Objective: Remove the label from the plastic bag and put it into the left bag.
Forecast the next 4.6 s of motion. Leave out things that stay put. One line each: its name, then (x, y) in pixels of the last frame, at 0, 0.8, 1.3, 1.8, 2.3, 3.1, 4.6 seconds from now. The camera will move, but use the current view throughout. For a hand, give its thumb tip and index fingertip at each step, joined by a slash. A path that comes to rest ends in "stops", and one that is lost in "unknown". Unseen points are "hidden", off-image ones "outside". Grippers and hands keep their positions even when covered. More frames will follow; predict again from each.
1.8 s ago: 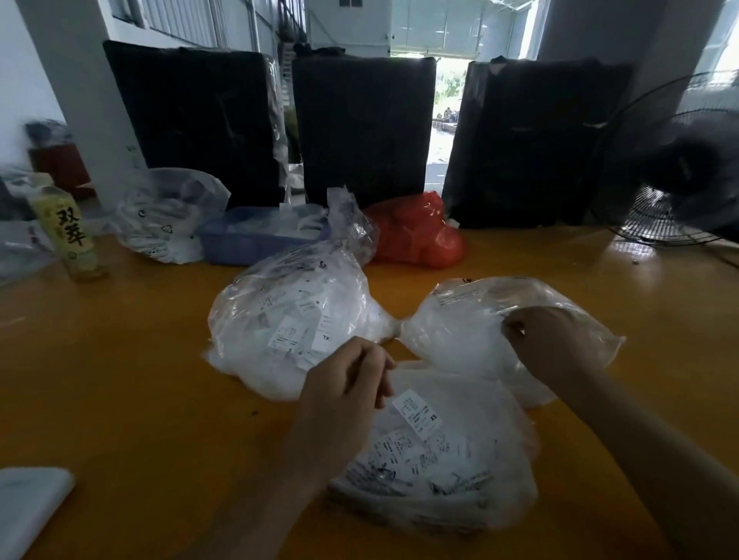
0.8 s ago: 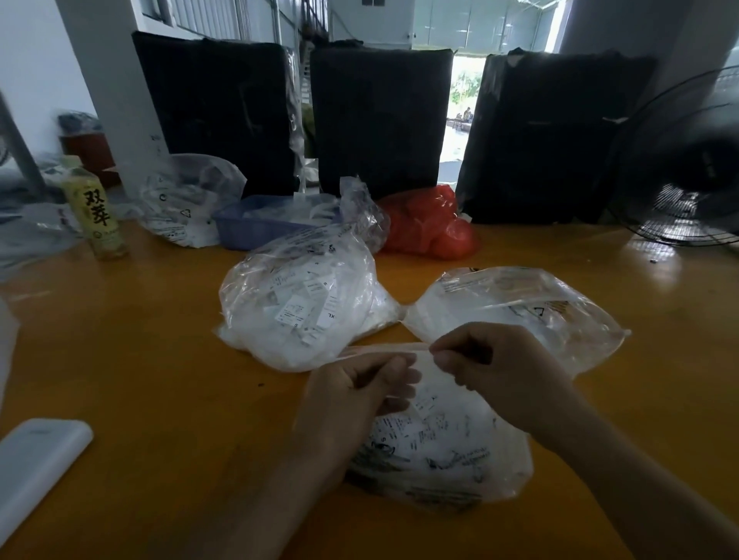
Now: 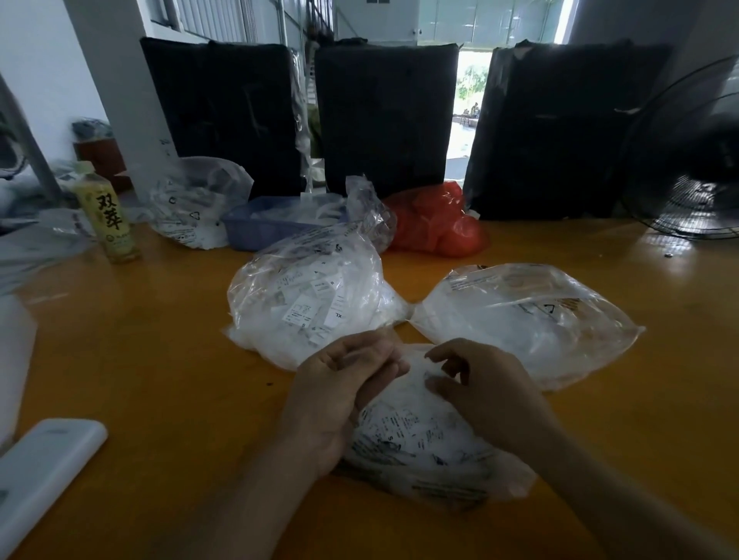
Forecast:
small white printed label: hidden (437, 336) (417, 358) (413, 366) hidden hidden hidden
small clear plastic sleeve: (382, 350) (394, 357) (400, 364) (406, 368) hidden hidden hidden
left hand: (385, 346)/(388, 340) (396, 355)/(406, 347) (402, 357)/(408, 348) (412, 353)/(413, 339) (296, 297)/(305, 290) (326, 312)/(353, 303) (395, 359)/(400, 349)
right hand: (426, 374)/(426, 354) (447, 341)/(448, 336) (431, 353)/(431, 355) (422, 362)/(419, 350) (514, 319)/(507, 316) (522, 327)/(516, 330) (459, 332)/(459, 337)

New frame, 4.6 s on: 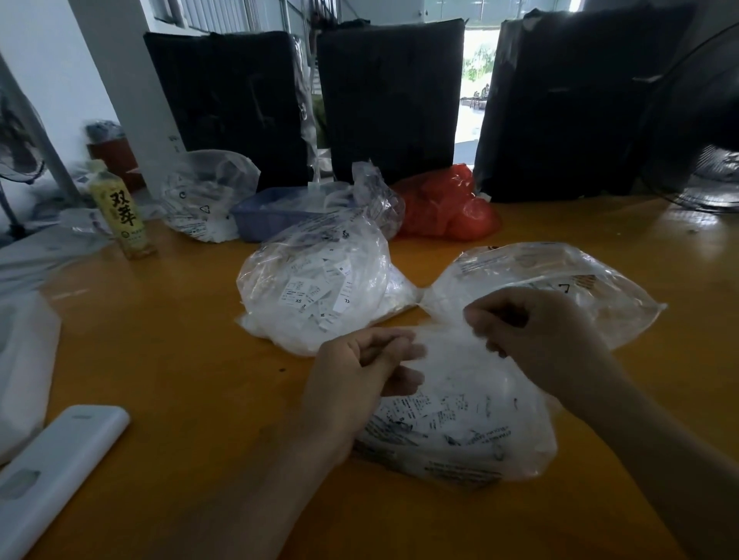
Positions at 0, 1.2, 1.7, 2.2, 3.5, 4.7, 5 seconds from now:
small white printed label: hidden hidden hidden (458, 326) (451, 330) (414, 352) (409, 351)
small clear plastic sleeve: (453, 326) (384, 342) (390, 347) (386, 339) (403, 346) (405, 357) (403, 357)
left hand: (404, 341)/(409, 331) (387, 325)/(392, 316) (393, 336)/(395, 324) (386, 327)/(388, 313) (404, 337)/(413, 328) (407, 336)/(413, 330) (402, 332)/(411, 326)
right hand: (469, 313)/(469, 318) (419, 395)/(414, 380) (416, 403)/(403, 368) (448, 332)/(447, 330) (444, 335)/(446, 309) (427, 342)/(432, 331) (411, 351)/(411, 346)

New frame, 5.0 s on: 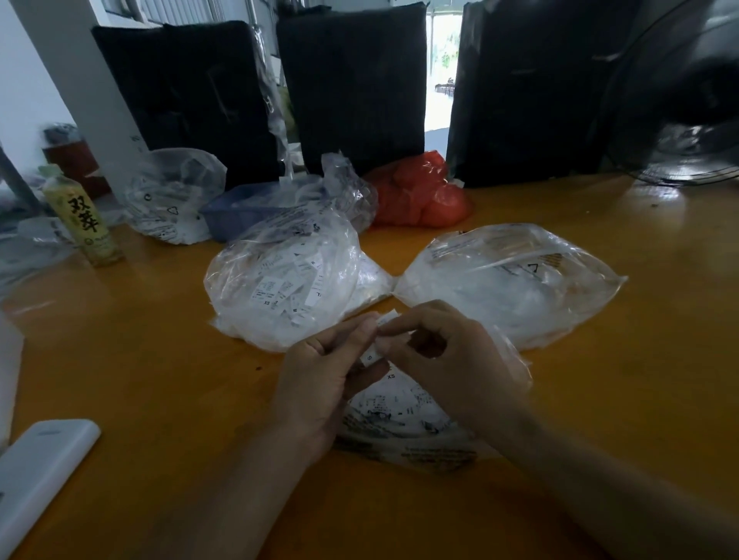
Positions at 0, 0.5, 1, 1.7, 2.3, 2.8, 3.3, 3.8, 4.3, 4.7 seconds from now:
small white printed label: hidden hidden hidden hidden hidden hidden hidden hidden (415, 307) (444, 301)
small clear plastic sleeve: hidden hidden hidden hidden (402, 330) (392, 340) (370, 327) (368, 328) (371, 329) (383, 334)
left hand: (371, 321)/(381, 314) (375, 322)/(383, 312) (386, 323)/(390, 305) (282, 277)/(293, 262) (423, 328)/(406, 312) (400, 334)/(393, 324) (369, 325)/(373, 318) (366, 321)/(371, 312) (373, 319)/(381, 313) (383, 329)/(393, 320)
right hand: (380, 339)/(380, 334) (394, 327)/(399, 314) (399, 321)/(396, 315) (499, 279)/(495, 289) (415, 315)/(396, 318) (404, 331)/(403, 340) (395, 390)/(387, 367) (397, 390)/(388, 358) (427, 304)/(416, 309) (445, 308)/(440, 277)

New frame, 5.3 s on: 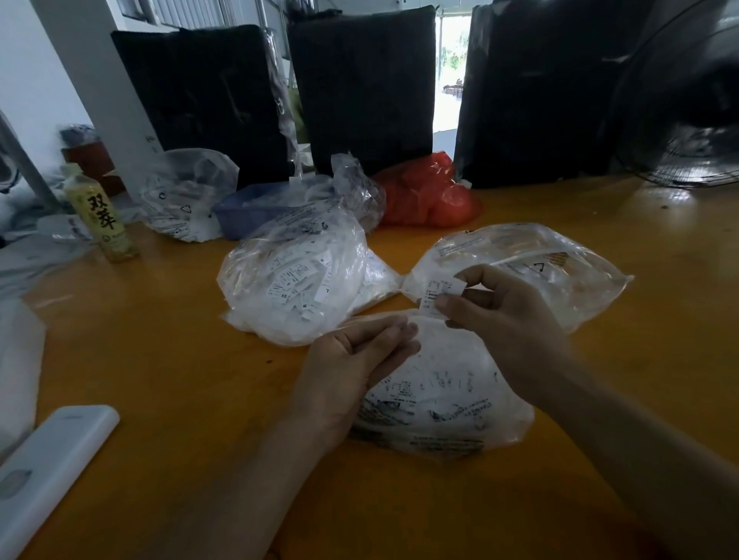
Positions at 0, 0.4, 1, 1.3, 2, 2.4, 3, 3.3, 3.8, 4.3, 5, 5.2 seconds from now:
small white printed label: (441, 294) (429, 304) (423, 308) (425, 313) (413, 317) (397, 349) (279, 264) hidden hidden hidden hidden hidden
small white printed label: hidden hidden hidden hidden hidden hidden hidden hidden hidden hidden (431, 326) (444, 300)
small clear plastic sleeve: (398, 334) (399, 332) (397, 333) (396, 333) (394, 340) (393, 349) (279, 264) hidden hidden hidden hidden hidden
small clear plastic sleeve: hidden hidden hidden hidden hidden hidden hidden hidden (451, 298) (402, 326) (386, 321) (392, 327)
left hand: (407, 326)/(412, 314) (402, 328)/(412, 313) (394, 326)/(406, 320) (393, 323)/(406, 315) (395, 322)/(405, 315) (391, 319)/(406, 316) (284, 270)/(284, 240) (309, 290)/(319, 282) (376, 298)/(380, 276) (394, 316)/(397, 314) (384, 324)/(389, 314) (383, 316)/(400, 312)
right hand: (441, 292)/(449, 292) (432, 301)/(431, 310) (430, 304)/(433, 324) (425, 309)/(430, 329) (416, 314)/(425, 296) (406, 323)/(409, 326) (504, 297)/(500, 285) (516, 300)/(509, 317) (465, 287)/(458, 292) (415, 330)/(418, 341) (426, 334)/(428, 308) (444, 308)/(443, 291)

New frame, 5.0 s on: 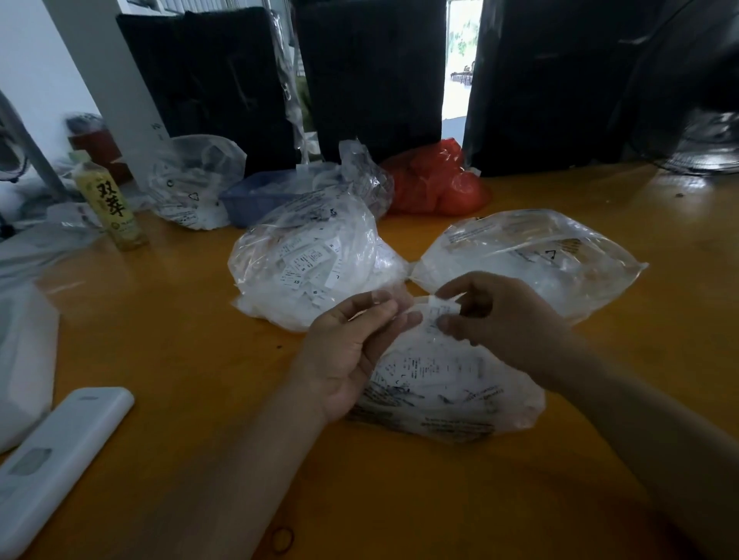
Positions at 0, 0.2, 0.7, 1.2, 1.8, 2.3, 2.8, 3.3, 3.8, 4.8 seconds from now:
small white printed label: (442, 312) (455, 286) (443, 285) (446, 281) (440, 289) (432, 311) (425, 320) (403, 332) (295, 255) hidden
small clear plastic sleeve: (397, 306) (404, 312) (418, 321) (415, 319) (415, 319) (416, 326) (418, 328) (402, 332) (295, 255) hidden
left hand: (395, 309)/(399, 299) (395, 301)/(411, 298) (420, 318)/(430, 302) (418, 318)/(422, 301) (416, 315)/(422, 303) (417, 315)/(414, 306) (414, 316)/(411, 309) (402, 303)/(401, 300) (291, 257)/(291, 242) (399, 303)/(422, 311)
right hand: (437, 320)/(439, 294) (455, 293)/(455, 277) (448, 284)/(449, 289) (450, 278)/(454, 284) (444, 284)/(448, 288) (435, 305)/(440, 304) (428, 309)/(431, 292) (421, 317)/(417, 306) (520, 262)/(514, 258) (525, 271)/(523, 280)

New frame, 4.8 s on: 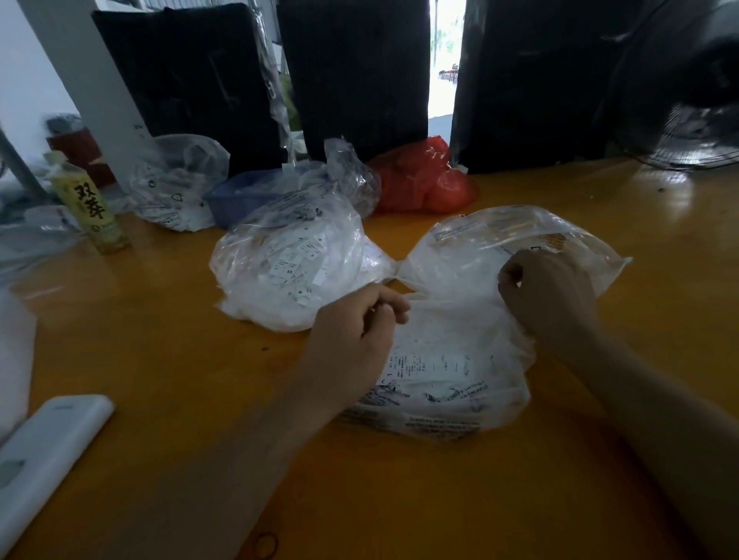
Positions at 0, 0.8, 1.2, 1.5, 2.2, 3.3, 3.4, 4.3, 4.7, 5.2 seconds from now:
clear plastic bag of loose labels: (433, 367) (433, 367) (433, 367) (433, 367) (433, 367) (424, 358) (427, 349) (421, 360) stops
small clear plastic sleeve: hidden (381, 304) (391, 309) (398, 317) (370, 309) (381, 315) (387, 309) (385, 319) (371, 304) (369, 324)
left hand: (383, 302)/(406, 309) (397, 303)/(402, 306) (395, 311)/(399, 301) (399, 313)/(400, 302) (370, 307)/(378, 300) (402, 324)/(403, 343) (402, 319)/(401, 336) (391, 308)/(392, 332) (374, 297)/(378, 321) (370, 300)/(376, 302)
right hand: (511, 268)/(508, 277) (423, 321)/(423, 320) (405, 309)/(406, 309) (411, 302)/(407, 304) (408, 376)/(397, 359) (444, 389)/(420, 294) (442, 378)/(422, 288) (429, 382)/(409, 328) (426, 368)/(407, 321) (415, 347)/(413, 323)

